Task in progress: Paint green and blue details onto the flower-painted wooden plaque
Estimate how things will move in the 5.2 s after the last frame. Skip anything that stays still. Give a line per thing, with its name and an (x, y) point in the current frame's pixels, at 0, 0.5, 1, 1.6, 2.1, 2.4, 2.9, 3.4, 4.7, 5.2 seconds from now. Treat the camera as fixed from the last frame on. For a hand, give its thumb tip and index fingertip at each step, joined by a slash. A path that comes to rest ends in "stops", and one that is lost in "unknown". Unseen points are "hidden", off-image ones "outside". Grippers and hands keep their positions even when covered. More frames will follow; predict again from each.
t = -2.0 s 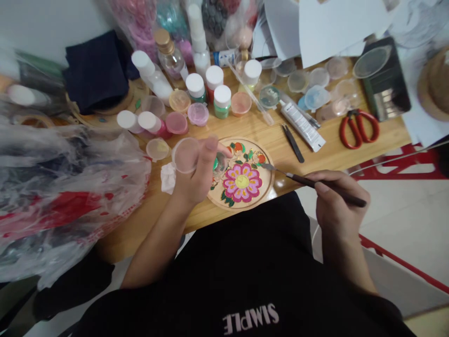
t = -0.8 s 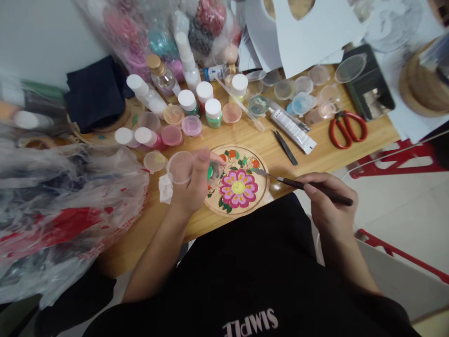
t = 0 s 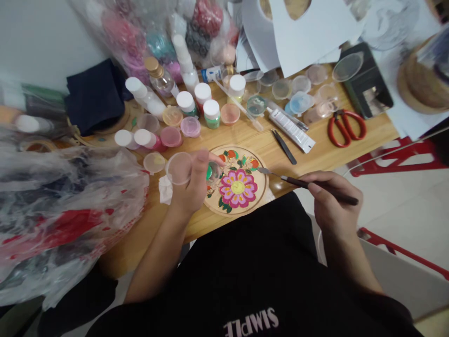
palette knife with dark handle: (307, 185) (309, 185) (310, 187) (301, 193) (296, 199) (295, 200) (295, 204) (269, 190) (303, 188) (297, 190)
left hand: (205, 150)/(226, 168) (206, 151)/(227, 170) (211, 151)/(227, 172) (208, 151)/(227, 169) (210, 150)/(227, 171) (211, 149)/(227, 170) (208, 152)/(229, 172) (211, 160)/(230, 178) (211, 153)/(230, 174) (209, 156)/(228, 173)
right hand: (304, 182)/(303, 180) (306, 182)/(304, 180) (307, 183)/(306, 181) (298, 197)/(298, 187) (293, 201)/(288, 192) (291, 203)/(286, 192) (298, 206)/(285, 195) (255, 178)/(252, 193) (306, 191)/(303, 184) (297, 193)/(296, 186)

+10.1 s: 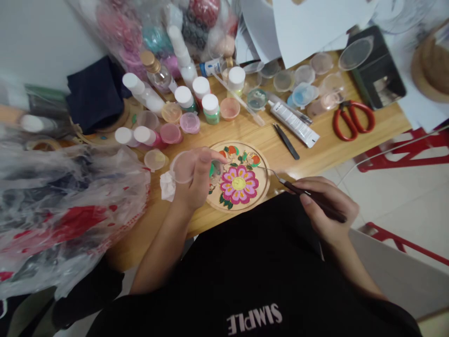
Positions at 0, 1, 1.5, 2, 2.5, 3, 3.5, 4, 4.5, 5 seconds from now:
palette knife with dark handle: (298, 192) (299, 190) (299, 191) (298, 190) (299, 189) (296, 189) (301, 191) (263, 208) (271, 208) (298, 189)
left hand: (208, 149)/(230, 167) (210, 149)/(230, 168) (207, 150)/(229, 168) (208, 149)/(230, 168) (208, 149)/(230, 168) (208, 149)/(230, 169) (203, 151)/(229, 171) (211, 168)/(231, 175) (208, 171)/(234, 175) (205, 163)/(232, 176)
right hand: (298, 194)/(294, 187) (299, 191)/(296, 186) (298, 193)/(294, 187) (297, 192)/(293, 186) (300, 189)/(297, 185) (299, 188)/(295, 185) (308, 192)/(302, 185) (256, 211)/(246, 205) (267, 210)/(255, 207) (301, 180)/(296, 180)

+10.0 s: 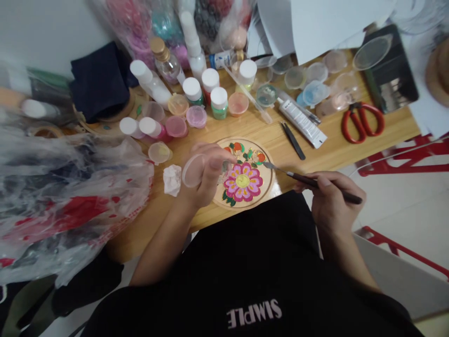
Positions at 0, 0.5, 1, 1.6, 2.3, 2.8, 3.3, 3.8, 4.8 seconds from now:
palette knife with dark handle: (312, 183) (326, 180) (300, 200) (307, 187) (269, 144) (246, 153) (249, 145) (232, 127) (204, 101)
small clear cup of green paint with hinged lid: (222, 168) (215, 163) (199, 155) (196, 157) (192, 162) (200, 165) (201, 165) (203, 167) (188, 157)
left hand: (218, 159)/(240, 170) (204, 145)/(232, 166) (163, 105)/(207, 154) (175, 102)/(210, 145) (157, 125)/(212, 158) (178, 131)/(217, 158) (195, 134)/(219, 156) (225, 143)/(224, 157) (198, 127)/(208, 146)
right hand: (314, 175)/(310, 178) (332, 173)/(325, 176) (321, 195)/(303, 194) (329, 182)/(317, 185) (260, 154)/(250, 145) (234, 162)/(226, 167) (240, 159)/(238, 153) (232, 143)/(230, 126) (272, 166)/(269, 144)

